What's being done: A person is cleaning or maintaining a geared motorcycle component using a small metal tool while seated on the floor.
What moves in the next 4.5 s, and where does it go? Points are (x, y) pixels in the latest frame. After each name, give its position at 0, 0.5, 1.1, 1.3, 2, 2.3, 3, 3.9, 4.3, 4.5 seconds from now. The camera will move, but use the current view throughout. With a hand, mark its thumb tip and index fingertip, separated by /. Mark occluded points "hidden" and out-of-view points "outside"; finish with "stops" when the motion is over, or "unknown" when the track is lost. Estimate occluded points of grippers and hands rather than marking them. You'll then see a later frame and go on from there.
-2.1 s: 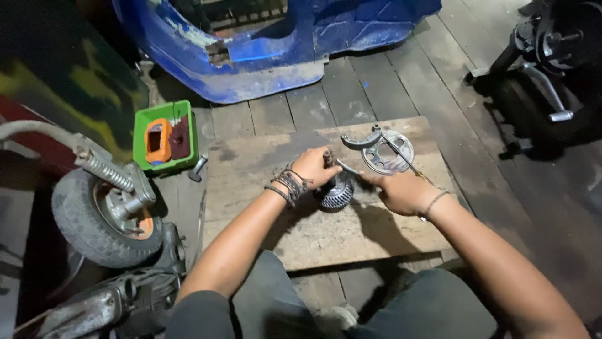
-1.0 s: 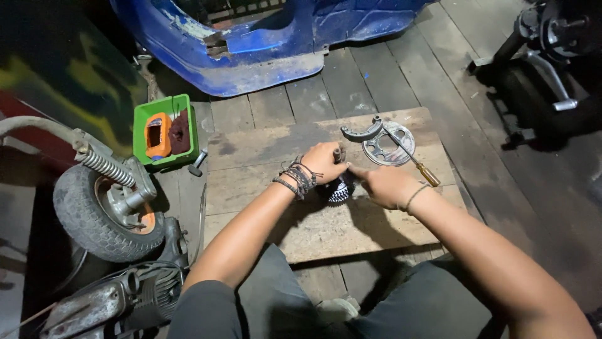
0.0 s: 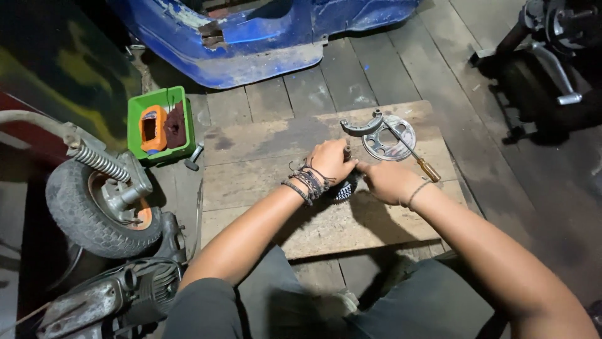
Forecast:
wire brush: (360, 173) (357, 175) (358, 172) (365, 168) (358, 172) (366, 168) (356, 172) (360, 170) (372, 152) (367, 164)
right hand: (366, 180)/(356, 168) (362, 181)/(350, 166) (367, 181)/(356, 166) (383, 183)/(368, 170) (370, 182)/(357, 169) (385, 184)/(371, 172) (372, 186)/(354, 169) (375, 181)/(359, 168) (396, 172)/(382, 154) (392, 182)/(376, 168)

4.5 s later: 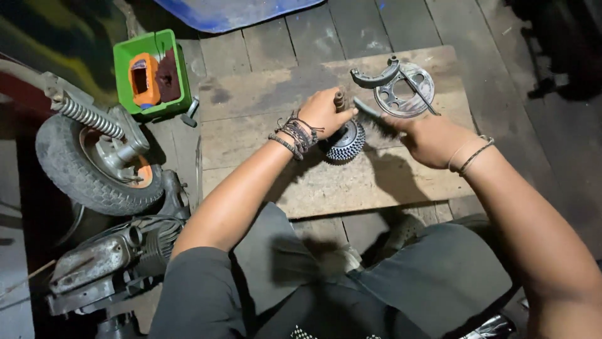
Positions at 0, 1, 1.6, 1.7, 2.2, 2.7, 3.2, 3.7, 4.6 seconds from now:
wire brush: (378, 119) (367, 129) (370, 125) (374, 125) (371, 124) (364, 125) (368, 124) (372, 125) (370, 116)
right hand: (404, 139)/(388, 123) (382, 136)/(372, 131) (387, 138)/(367, 125) (387, 139)/(367, 126) (387, 141)/(368, 127) (383, 140)/(364, 125) (385, 138)/(369, 130) (394, 142)/(379, 130) (391, 136)/(375, 126)

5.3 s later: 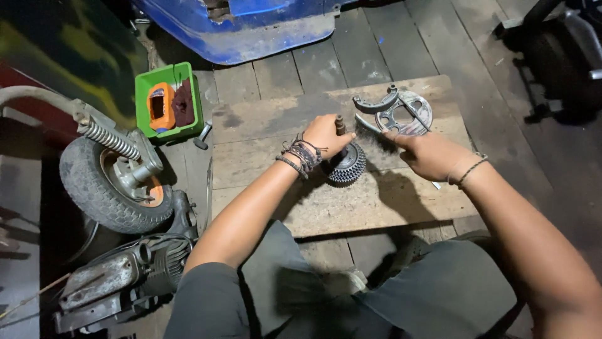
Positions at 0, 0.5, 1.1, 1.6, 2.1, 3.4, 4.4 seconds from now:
wire brush: (379, 134) (368, 150) (367, 148) (369, 140) (372, 145) (365, 146) (360, 149)
left hand: (349, 134)/(338, 138) (353, 139)/(343, 140) (351, 133)/(340, 133) (348, 131)/(341, 131) (347, 131)/(336, 131) (346, 137)/(337, 134) (342, 127)/(330, 120)
right hand: (400, 157)/(390, 145) (392, 161)/(369, 145) (386, 164)/(369, 147) (391, 160)/(376, 142) (393, 161)/(376, 145) (386, 162)/(370, 149) (380, 162)/(362, 145)

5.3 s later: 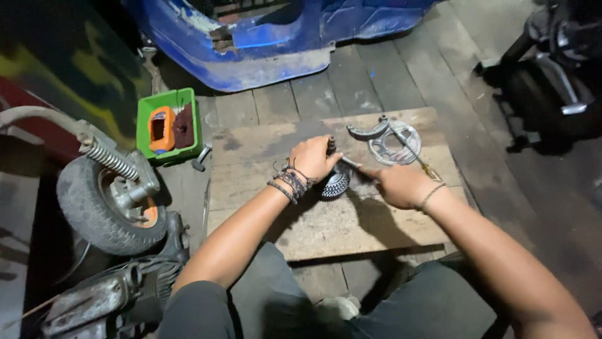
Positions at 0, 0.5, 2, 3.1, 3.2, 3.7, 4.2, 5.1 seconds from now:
wire brush: (357, 169) (353, 169) (355, 175) (355, 183) (351, 175) (349, 174) (350, 177) (352, 181)
left hand: (337, 154)/(328, 150) (336, 155)/(327, 148) (338, 158)/(325, 152) (333, 161)/(325, 153) (335, 162)/(328, 152) (338, 165)/(331, 154) (343, 163)/(337, 156) (346, 164)/(339, 151)
right hand: (376, 188)/(371, 181) (375, 186)/(356, 171) (378, 195)/(360, 177) (385, 202)/(366, 186) (378, 197)/(357, 180) (366, 188)/(347, 169) stops

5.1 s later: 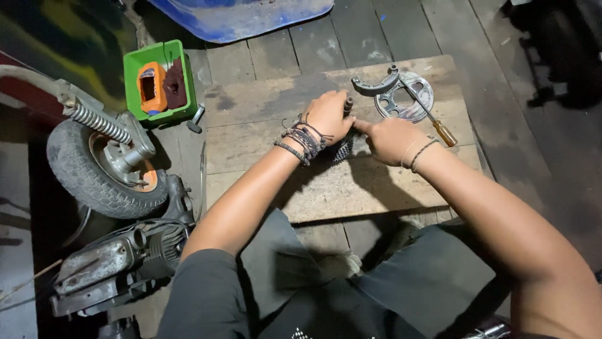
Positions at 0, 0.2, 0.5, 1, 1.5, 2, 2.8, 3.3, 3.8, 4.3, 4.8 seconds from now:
wire brush: (358, 136) (359, 128) (353, 131) (357, 127) (358, 128) (360, 129) (359, 131) (356, 131) (353, 139) (358, 121) (362, 101)
left hand: (352, 118)/(345, 103) (341, 115)/(327, 87) (347, 113)/(333, 87) (347, 111)/(337, 87) (349, 115)/(342, 88) (349, 117)/(346, 93) (349, 119)/(347, 98) (349, 117)/(347, 93) (344, 119)/(342, 94) (347, 122)/(346, 101) (348, 122)/(349, 102)
right hand: (370, 141)/(352, 123) (386, 150)/(367, 134) (369, 142)/(350, 123) (370, 137)/(354, 117) (372, 136)/(356, 117) (374, 139)/(356, 120) (373, 143)/(353, 122) (369, 139)/(352, 122) (363, 147)/(347, 123) (367, 135)/(356, 111) (374, 125)/(366, 99)

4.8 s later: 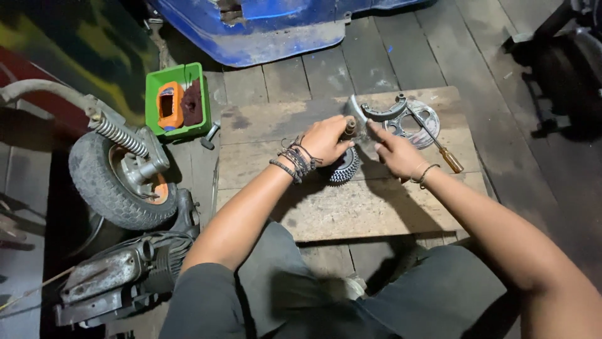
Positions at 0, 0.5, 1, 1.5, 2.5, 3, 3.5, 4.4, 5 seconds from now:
wire brush: (365, 127) (360, 146) (358, 132) (359, 138) (363, 124) (357, 143) (359, 136) (365, 125) (356, 144)
left hand: (351, 146)/(352, 128) (346, 142)/(347, 124) (345, 143)/(346, 127) (343, 142)/(339, 131) (350, 136)/(341, 123) (346, 138)/(340, 125) stops
right hand: (376, 150)/(368, 125) (373, 159)/(360, 139) (373, 148)/(367, 135) (376, 153)/(364, 137) (379, 145)/(371, 126) (370, 159)/(362, 144) (374, 151)/(365, 139) (379, 145)/(373, 123) (369, 157)/(359, 140)

